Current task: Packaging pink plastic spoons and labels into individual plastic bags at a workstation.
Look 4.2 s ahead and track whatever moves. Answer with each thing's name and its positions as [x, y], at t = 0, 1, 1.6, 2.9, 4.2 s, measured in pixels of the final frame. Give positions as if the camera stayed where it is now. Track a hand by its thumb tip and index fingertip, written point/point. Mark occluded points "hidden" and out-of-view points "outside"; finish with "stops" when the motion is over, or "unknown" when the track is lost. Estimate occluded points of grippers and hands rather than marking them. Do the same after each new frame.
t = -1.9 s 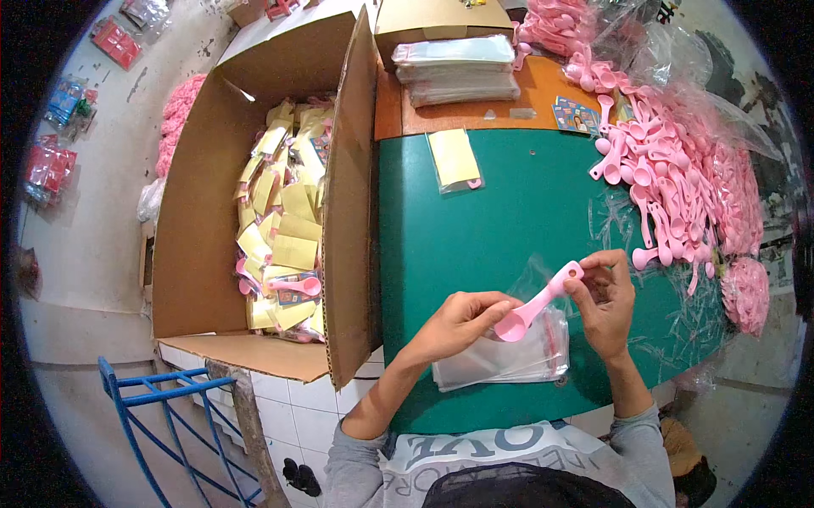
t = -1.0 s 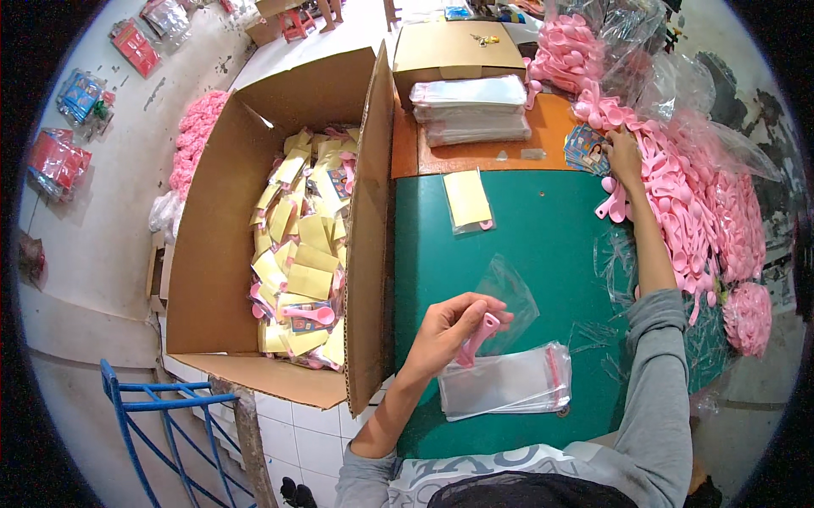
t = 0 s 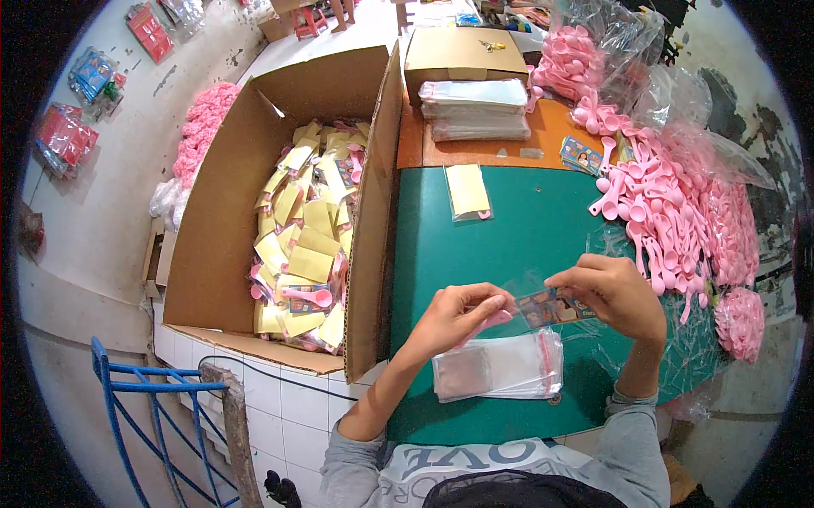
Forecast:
clear plastic bag: [515, 305] [516, 318] [513, 314] [479, 296] [486, 302]
yellow-backed picture label: [555, 306] [543, 313] [523, 301] [479, 286] [486, 293]
left hand: [501, 296]/[509, 301] [510, 309]/[511, 305] [510, 298]/[510, 291] [465, 333]/[458, 304] [471, 340]/[493, 335]
right hand: [570, 291]/[557, 276] [558, 295]/[557, 286] [537, 303]/[535, 291] [499, 355]/[494, 317] [698, 273]/[697, 265]

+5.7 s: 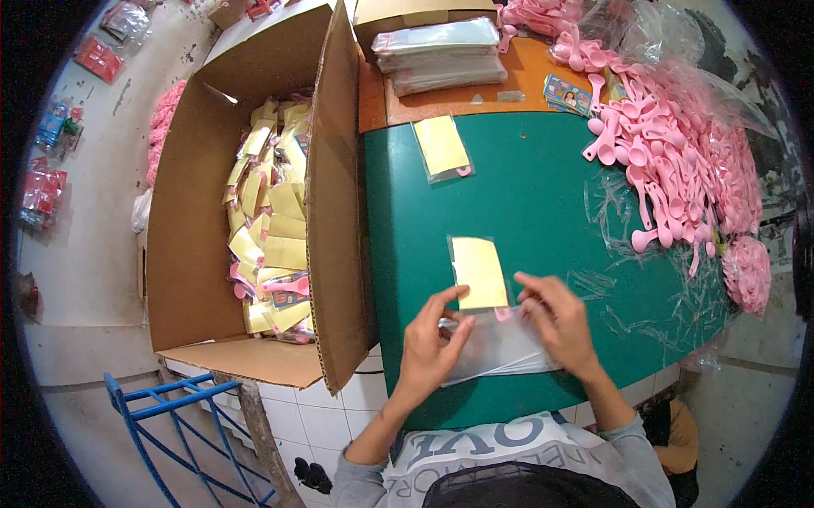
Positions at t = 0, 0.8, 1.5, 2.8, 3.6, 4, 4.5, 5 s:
pink plastic spoon: [502, 312] [463, 230] stops
clear plastic bag: [480, 277] [433, 209] stops
yellow-backed picture label: [480, 272] [430, 205] stops
pink plastic spoon: hidden [675, 235] [546, 280] [539, 294] [516, 312] [523, 296] [484, 272] [429, 297]
clear plastic bag: hidden [509, 321] [488, 309] [484, 329] [499, 322] [504, 312] [477, 275] [421, 292]
left hand: [469, 315]/[460, 284] [514, 309]/[511, 294] [495, 296]/[490, 279] [497, 305]/[497, 278] [496, 305]/[503, 301] [505, 294]/[522, 292] [461, 264]/[493, 237] [417, 271]/[461, 240]
right hand: [536, 298]/[527, 277] [671, 235]/[674, 223] [574, 292]/[566, 274] [559, 283]/[560, 275] [537, 295]/[537, 289] [561, 274]/[548, 280] [642, 137]/[638, 126] [579, 86]/[579, 73]

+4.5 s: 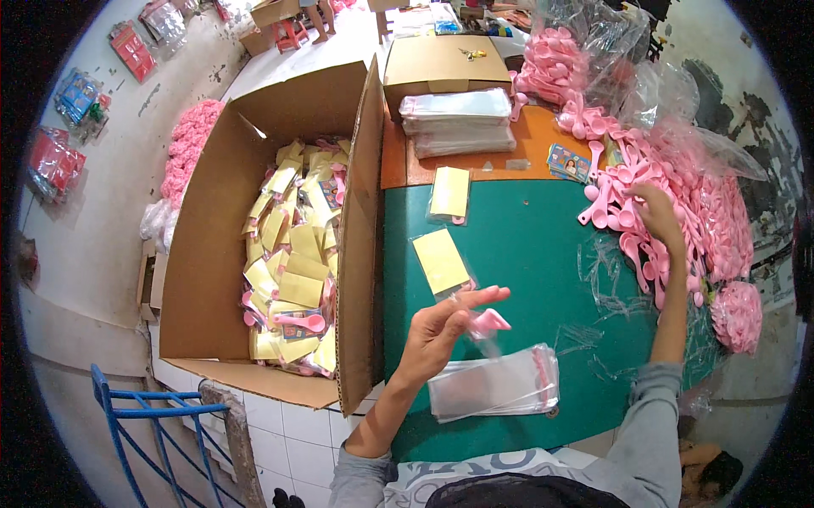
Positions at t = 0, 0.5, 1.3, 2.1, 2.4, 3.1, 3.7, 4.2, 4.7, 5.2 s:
pink plastic spoon: [487, 321] [441, 340] [512, 344] [515, 346] [503, 346] [495, 336] [503, 323] hidden hidden hidden
clear plastic bag: [481, 324] [434, 335] [507, 331] [506, 343] [496, 341] [497, 336] [505, 326] [488, 325] [489, 327] [485, 342]
yellow-backed picture label: [568, 163] [570, 156] [539, 354] [508, 350] [484, 348] [483, 346] [491, 327] [486, 321] [486, 323] [483, 338]
left hand: [468, 313]/[496, 293] [433, 317]/[470, 294] [495, 321]/[505, 319] [507, 333]/[486, 291] [475, 345]/[465, 304] [473, 338]/[464, 302] [460, 361]/[439, 322] [445, 385]/[440, 355] [437, 385]/[436, 360] [466, 372]/[465, 341]
right hand: [638, 200]/[634, 189] [584, 152]/[584, 139] [555, 309]/[541, 296] [517, 334]/[513, 327] [520, 337]/[528, 329] [538, 341]/[524, 315] [526, 361]/[528, 338] [469, 386]/[473, 371] [467, 387]/[471, 376] [476, 411]/[479, 399]

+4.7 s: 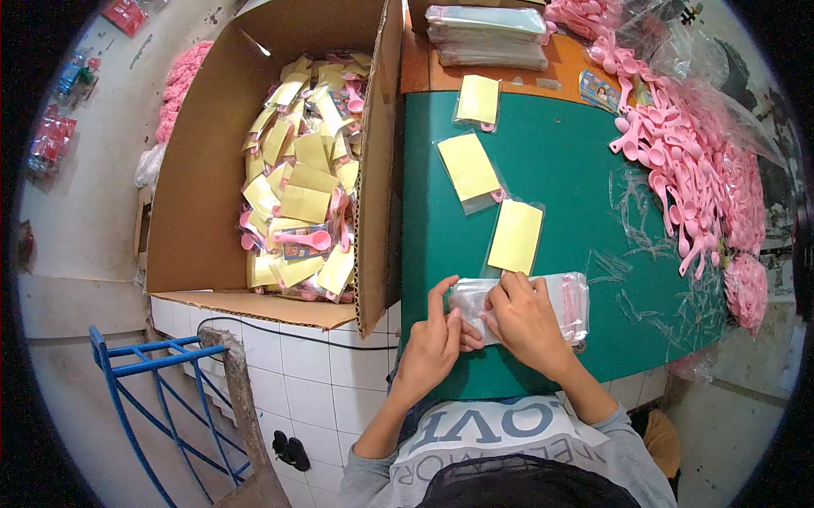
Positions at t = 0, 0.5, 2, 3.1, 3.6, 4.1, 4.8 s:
pink plastic spoon: hidden hidden [523, 327] [490, 174] stops
clear plastic bag: [515, 244] [513, 259] [512, 291] [488, 146] stops
yellow-backed picture label: [516, 236] [514, 251] [512, 285] [488, 141] stops
pink plastic spoon: hidden hidden hidden [643, 177] [588, 270] [588, 258] [551, 278]
left hand: [457, 308]/[455, 280] [490, 294]/[489, 259] [498, 334]/[490, 323] [538, 284]/[538, 267] [533, 273]/[528, 261] [534, 268]/[529, 252] [547, 259]/[549, 237]
right hand: [489, 313]/[494, 299] [501, 339]/[506, 325] [536, 316]/[544, 312] [633, 149]/[644, 136] [602, 252]/[603, 237] [617, 247]/[630, 228] [575, 255]/[595, 234]

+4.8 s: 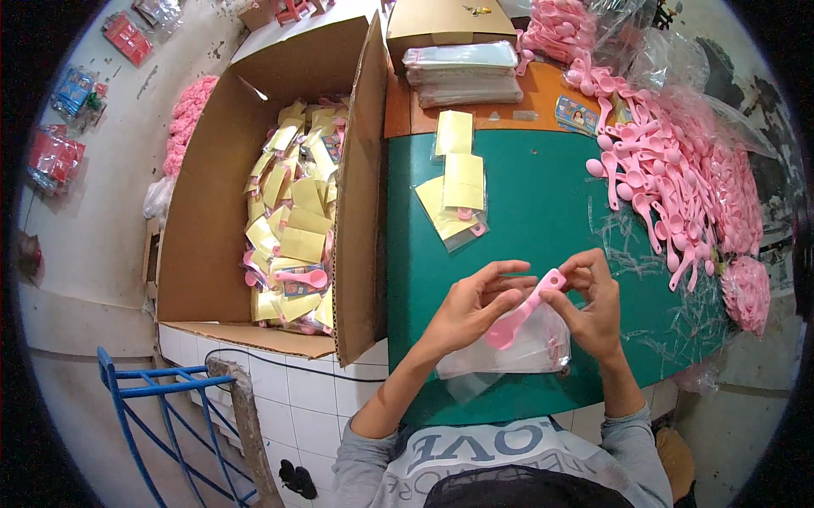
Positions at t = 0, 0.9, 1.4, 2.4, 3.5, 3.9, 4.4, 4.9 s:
pink plastic spoon: [524, 309] [481, 310] [476, 304] [499, 319] [501, 330] [502, 334] [496, 342] [493, 343]
clear plastic bag: [493, 345] [490, 287] [494, 288] [510, 303] [479, 305] [480, 308] [479, 311] [478, 316]
yellow-backed picture label: [577, 116] [573, 114] [556, 212] [525, 290] [474, 296] [476, 299] stops
left hand: [519, 291]/[524, 270] [475, 259]/[496, 271] [481, 254]/[500, 262] [509, 282]/[514, 257] [461, 354]/[454, 319] [464, 367]/[464, 333] [472, 356]/[458, 318] [470, 366]/[480, 358]
right hand: [547, 285]/[566, 263] [582, 119]/[588, 112] [582, 187]/[574, 176] [525, 293]/[526, 270] [502, 374]/[493, 349] [492, 386]/[494, 374] [496, 397]/[498, 388] [657, 288]/[657, 267]

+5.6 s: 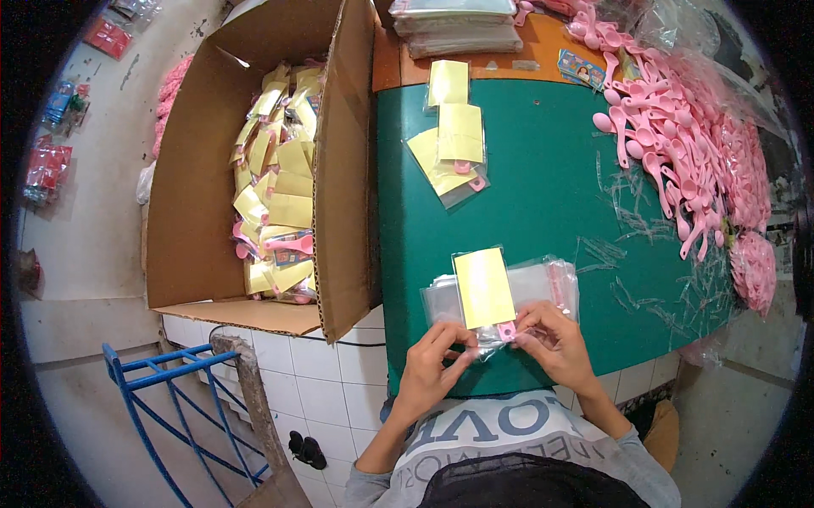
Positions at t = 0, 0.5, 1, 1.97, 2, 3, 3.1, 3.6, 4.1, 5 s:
pink plastic spoon: [506, 330] [505, 333] [505, 239] [506, 161] stops
clear plastic bag: [485, 296] [485, 296] [480, 203] [496, 130] stops
yellow-backed picture label: [483, 287] [484, 288] [476, 195] [495, 124] stops
pink plastic spoon: hidden hidden hidden [582, 270] [583, 269] [574, 258] [575, 259] [565, 262] [540, 281] [476, 244]
clear plastic bag: hidden hidden [503, 302] [503, 293] [504, 294] [494, 311] [494, 312] [500, 317] [520, 301] [492, 234]
left hand: [476, 348]/[472, 342] [470, 337]/[463, 327] [468, 250]/[458, 208] [522, 273]/[518, 261] [521, 272]/[519, 261] [525, 272]/[523, 242] [527, 272]/[524, 240] [527, 266]/[533, 237] [535, 259]/[543, 245] [463, 204]/[485, 205]
right hand: [516, 337]/[519, 326] [515, 324]/[520, 319] [567, 228]/[566, 202] [599, 269]/[598, 253] [600, 267]/[600, 253] [613, 243]/[627, 238] [611, 242]/[625, 237] [603, 232]/[615, 229] [574, 248]/[591, 238] [581, 67]/[589, 62]

